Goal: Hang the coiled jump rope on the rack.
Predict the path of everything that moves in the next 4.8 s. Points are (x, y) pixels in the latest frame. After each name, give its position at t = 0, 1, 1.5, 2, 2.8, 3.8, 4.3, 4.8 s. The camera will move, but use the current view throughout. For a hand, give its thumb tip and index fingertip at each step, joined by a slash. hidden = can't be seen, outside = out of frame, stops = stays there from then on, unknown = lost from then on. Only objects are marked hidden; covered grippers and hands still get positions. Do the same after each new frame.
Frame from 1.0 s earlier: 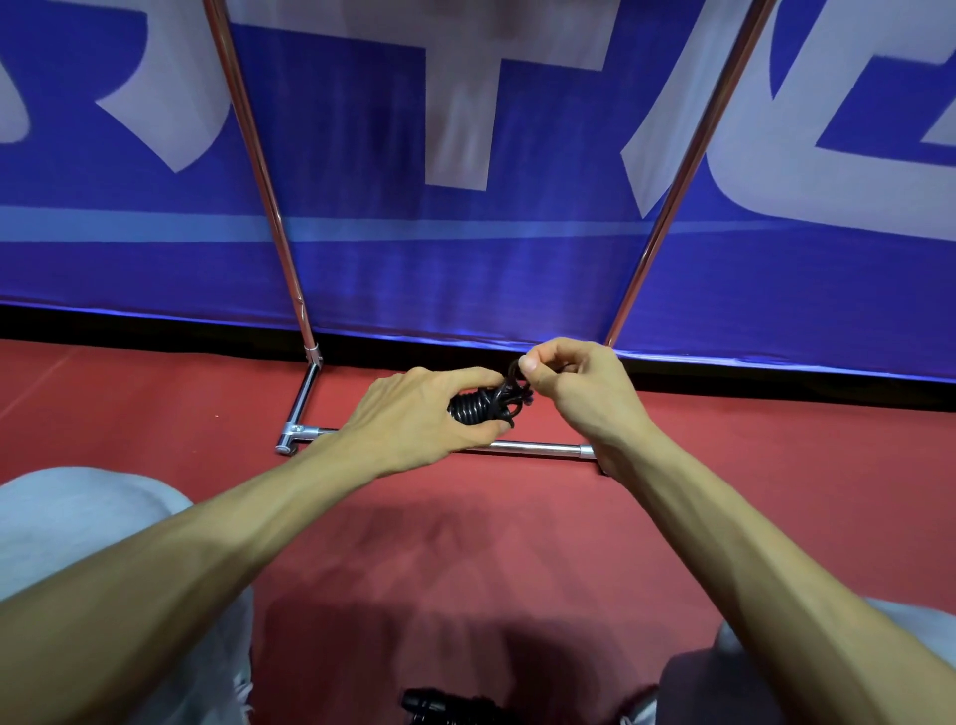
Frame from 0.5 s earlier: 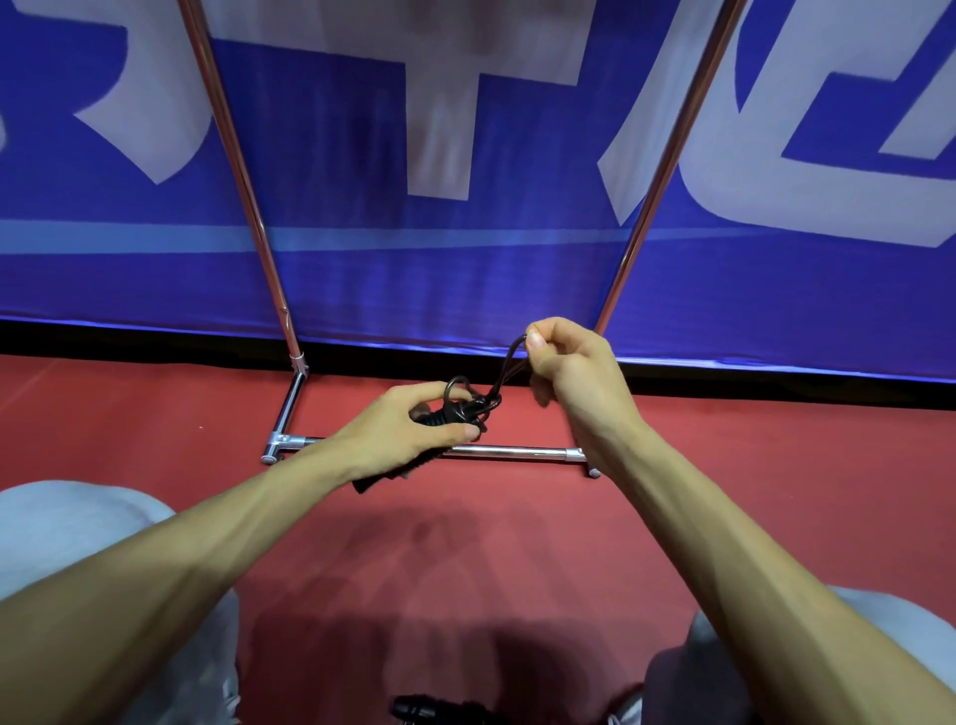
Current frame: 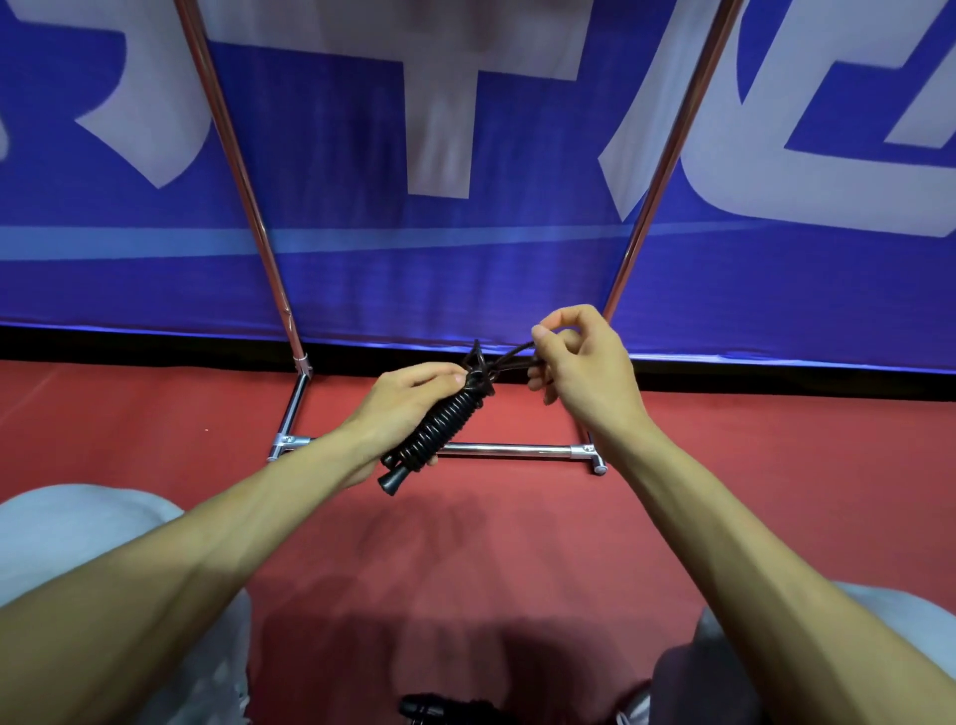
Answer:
black coiled jump rope: (438, 426) (457, 306) (551, 87) outside outside outside stops
left hand: (468, 378)/(481, 381) (479, 115)/(495, 169) outside outside outside (509, 300)/(534, 292) (443, 546)/(457, 548) outside/(462, 688)
right hand: (537, 327)/(542, 331) (506, 75)/(525, 82) outside outside outside (588, 279)/(577, 292) (513, 542)/(506, 550) (501, 716)/(498, 722)

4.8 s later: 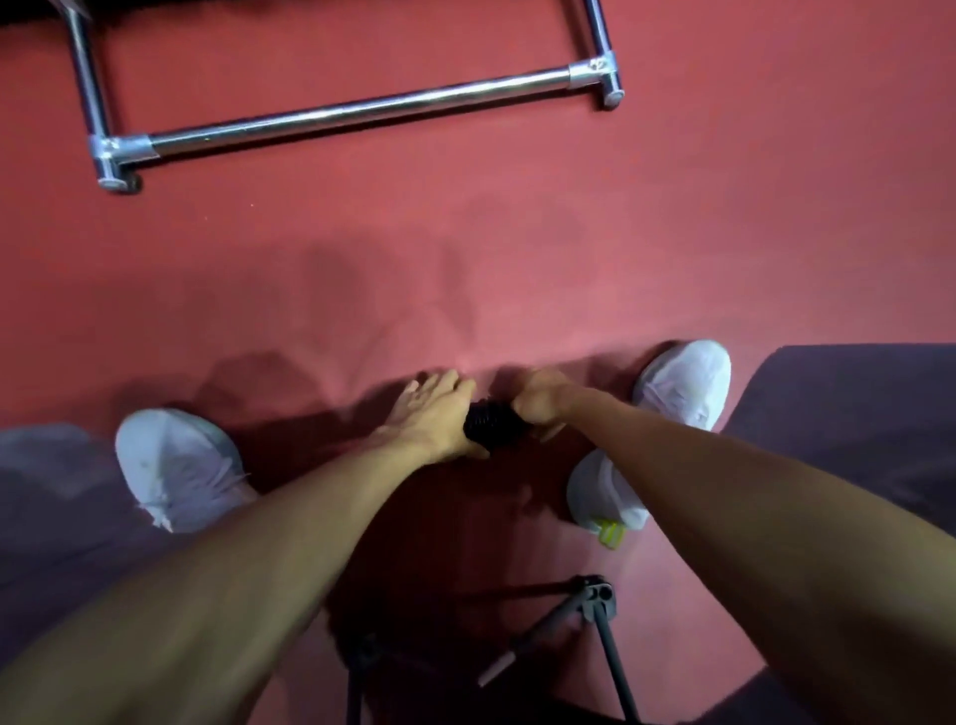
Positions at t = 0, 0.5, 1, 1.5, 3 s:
black coiled jump rope: (487, 425) (453, 342) hidden hidden hidden
left hand: (487, 450)/(469, 394) (464, 374)/(440, 326) unknown
right hand: (516, 411)/(514, 414) (507, 302)/(497, 291) unknown

